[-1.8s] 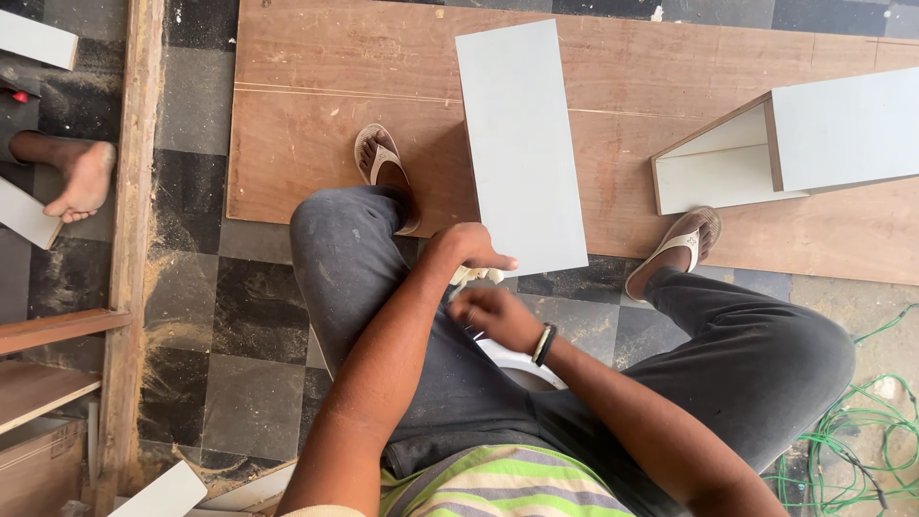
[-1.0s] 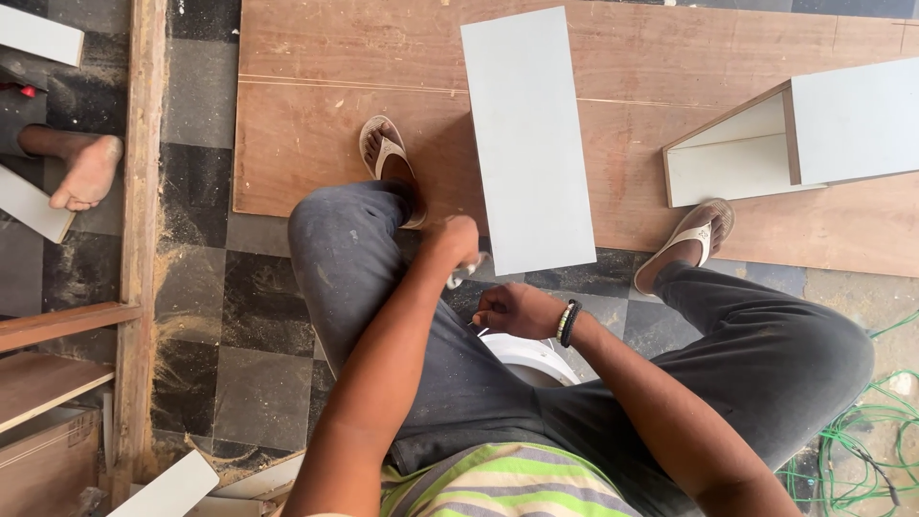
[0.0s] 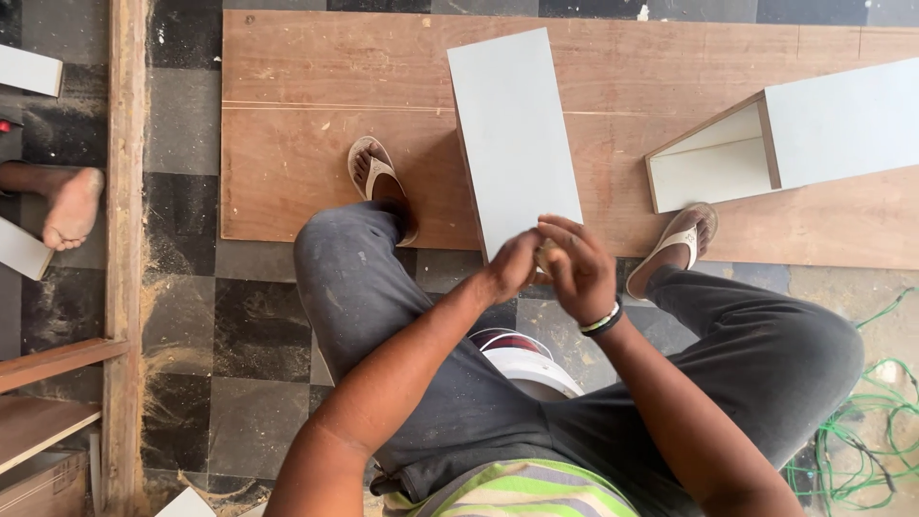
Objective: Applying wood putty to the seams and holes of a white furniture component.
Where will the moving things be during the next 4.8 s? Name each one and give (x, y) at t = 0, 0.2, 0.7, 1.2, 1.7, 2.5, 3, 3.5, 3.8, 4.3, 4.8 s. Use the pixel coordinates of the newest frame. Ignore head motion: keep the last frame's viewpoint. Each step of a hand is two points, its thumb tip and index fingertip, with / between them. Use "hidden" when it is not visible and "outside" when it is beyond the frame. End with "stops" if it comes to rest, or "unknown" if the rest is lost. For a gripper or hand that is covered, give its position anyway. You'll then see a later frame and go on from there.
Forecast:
white laminated drawer box: (513, 148) (513, 148) (513, 148) (513, 148) (513, 148) (513, 148) (515, 170) (534, 167) (537, 153) (557, 134) (587, 184)
crumpled pale yellow wad: (543, 258) (555, 257) (546, 266) (560, 253) (546, 232) (518, 217) (450, 210) (501, 208) (505, 195) (489, 190) (524, 167)
left hand: (542, 226)/(571, 238) (551, 231)/(575, 248) (530, 198)/(573, 213) (569, 212)/(582, 232) (528, 192)/(555, 227) (526, 196)/(527, 206) (473, 199)/(455, 194) (524, 204)/(508, 205) (526, 191)/(506, 202) (512, 187)/(505, 179) (549, 162)/(541, 146)
right hand: (546, 249)/(541, 225) (570, 225)/(553, 225) (577, 226)/(553, 246) (578, 212)/(574, 206) (539, 235)/(543, 211) (603, 208)/(593, 203) (562, 221)/(556, 235) (605, 195)/(626, 181) (595, 176)/(613, 193) (580, 149)/(585, 159) (506, 251)/(512, 241)

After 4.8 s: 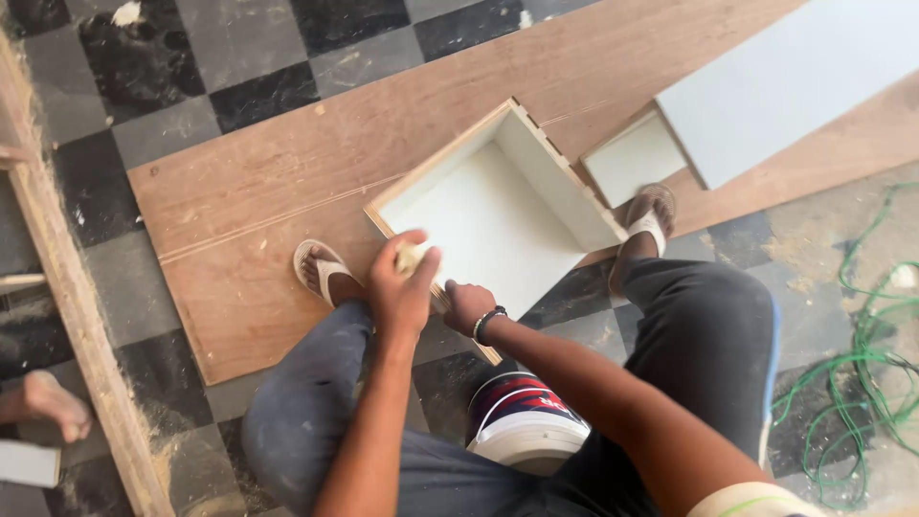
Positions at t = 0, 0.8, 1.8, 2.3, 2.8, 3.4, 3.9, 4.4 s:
white laminated drawer box: (495, 227) (472, 232) (452, 340) (435, 349) (454, 294) (445, 433) stops
crumpled pale yellow wad: (412, 261) (441, 241) (450, 272) (429, 276) (447, 306) (473, 351) (447, 311) (453, 296)
left hand: (435, 248)/(422, 232) (464, 238)/(458, 229) (453, 249)/(458, 248) (414, 254)/(422, 244) (432, 279)/(434, 276) (487, 339)/(488, 330) (439, 271)/(452, 289) (453, 265)/(460, 280)
right hand: (449, 311)/(453, 298) (563, 185)/(535, 199) (517, 259)/(500, 253) (494, 267)/(493, 269) (496, 268)/(489, 282) (585, 247)/(584, 229) (586, 258)/(584, 255) (583, 252)/(583, 245)

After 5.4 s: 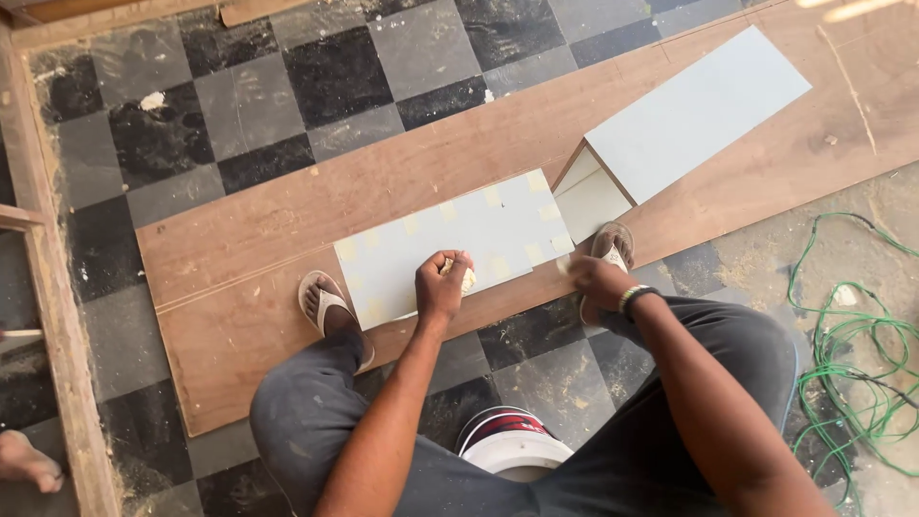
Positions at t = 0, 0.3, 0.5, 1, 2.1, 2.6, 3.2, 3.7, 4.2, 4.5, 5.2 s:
crumpled pale yellow wad: (462, 274) (460, 280) (462, 278) (462, 278) (491, 309) (472, 291) (437, 261) (450, 288) (459, 285) (452, 279) (467, 289)
left hand: (464, 251)/(467, 264) (466, 258)/(468, 267) (470, 257)/(470, 267) (471, 257)/(470, 266) (505, 292)/(497, 252) (488, 262)/(487, 279) (442, 245)/(440, 244) (458, 270)/(457, 264) (483, 285)/(456, 268) (473, 275)/(450, 266) (492, 312)/(475, 267)
right hand: (570, 280)/(572, 270) (571, 273)/(576, 266) (579, 224)/(586, 220) (555, 245)/(555, 242) (516, 289)/(518, 287) (547, 241)/(546, 231) (544, 247)/(541, 243) (541, 245)/(541, 245) (540, 238)/(544, 236) (550, 281)/(552, 279) (498, 279)/(486, 281)

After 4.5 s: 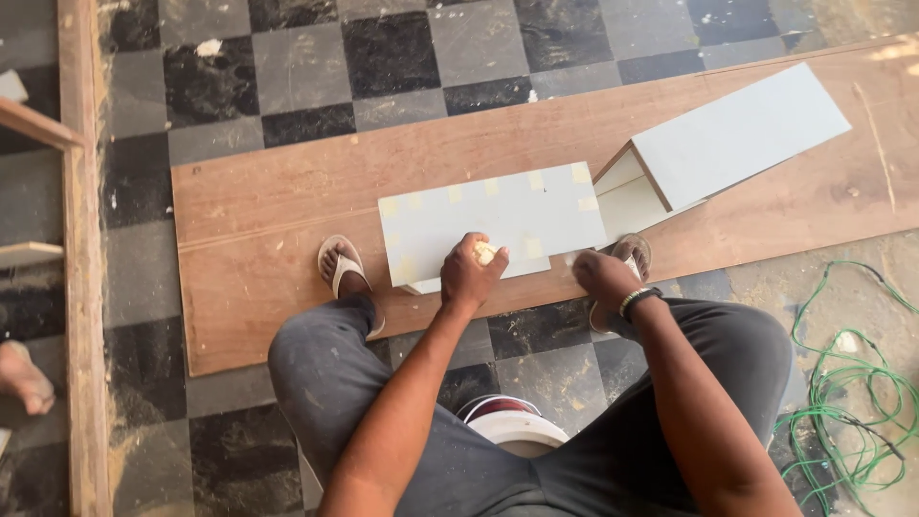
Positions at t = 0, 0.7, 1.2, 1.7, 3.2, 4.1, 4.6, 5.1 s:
crumpled pale yellow wad: (485, 253) (501, 262) (487, 250) (483, 252) (519, 283) (474, 258) (463, 243) (460, 247)
left hand: (507, 250)/(485, 240) (524, 286)/(510, 243) (510, 264)/(490, 236) (503, 260)/(483, 238) (531, 310)/(532, 254) (498, 278)/(486, 239) (486, 252)/(466, 227) (481, 257)/(463, 232)
right hand: (577, 271)/(578, 270) (530, 259)/(516, 260) (545, 242)/(543, 238) (544, 242)/(542, 240) (537, 287)/(533, 278) (518, 239)/(514, 233) (511, 252)/(511, 251) (510, 253)/(506, 250)

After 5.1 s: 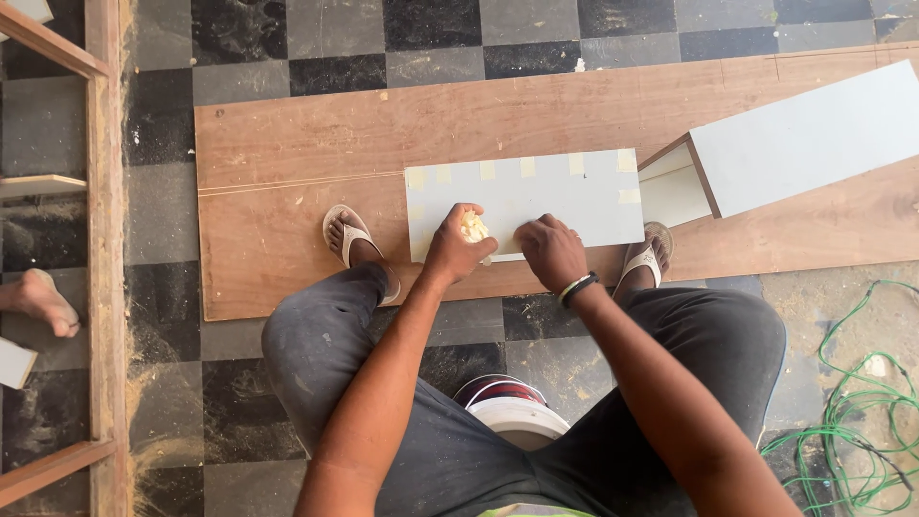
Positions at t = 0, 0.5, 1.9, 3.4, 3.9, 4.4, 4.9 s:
crumpled pale yellow wad: (472, 227) (477, 223) (467, 240) (437, 202) (436, 206) (442, 207) (445, 208)
left hand: (493, 241)/(478, 211) (498, 239)/(482, 209) (487, 265)/(484, 228) (462, 211)/(442, 191) (459, 214)/(442, 195) (465, 216)/(447, 196) (468, 218)/(451, 196)
right hand: (524, 239)/(520, 236) (524, 229)/(527, 228) (533, 212)/(520, 209) (484, 243)/(486, 239) (490, 234)/(497, 226) (484, 239)/(488, 236) (497, 251)/(501, 248)

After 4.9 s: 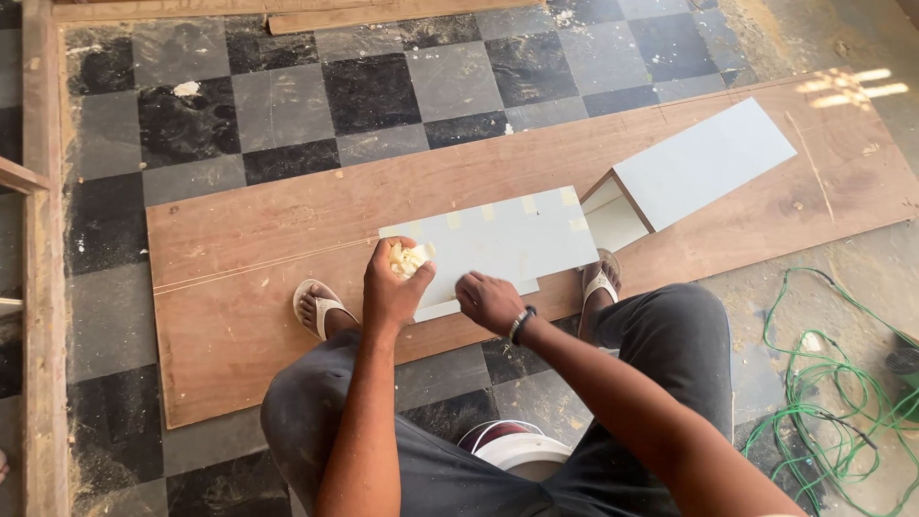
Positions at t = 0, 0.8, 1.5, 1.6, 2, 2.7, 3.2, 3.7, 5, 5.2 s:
crumpled pale yellow wad: (409, 258) (464, 298) (406, 257) (405, 257) (415, 259) (414, 260) (415, 259) (417, 259) (450, 288) (452, 285)
left hand: (432, 264)/(413, 248) (481, 320)/(471, 269) (434, 252)/(411, 239) (433, 252)/(410, 239) (441, 257)/(417, 242) (441, 257)/(417, 241) (442, 256)/(419, 240) (444, 256)/(421, 242) (471, 300)/(454, 263) (476, 306)/(464, 281)
right hand: (460, 295)/(464, 292) (499, 268)/(478, 286) (457, 304)/(455, 282) (456, 304)/(455, 285) (454, 303)/(457, 288) (455, 300)/(454, 281) (457, 300)/(452, 281) (455, 290)/(455, 281) (474, 295)/(473, 308) (475, 268)/(467, 276)

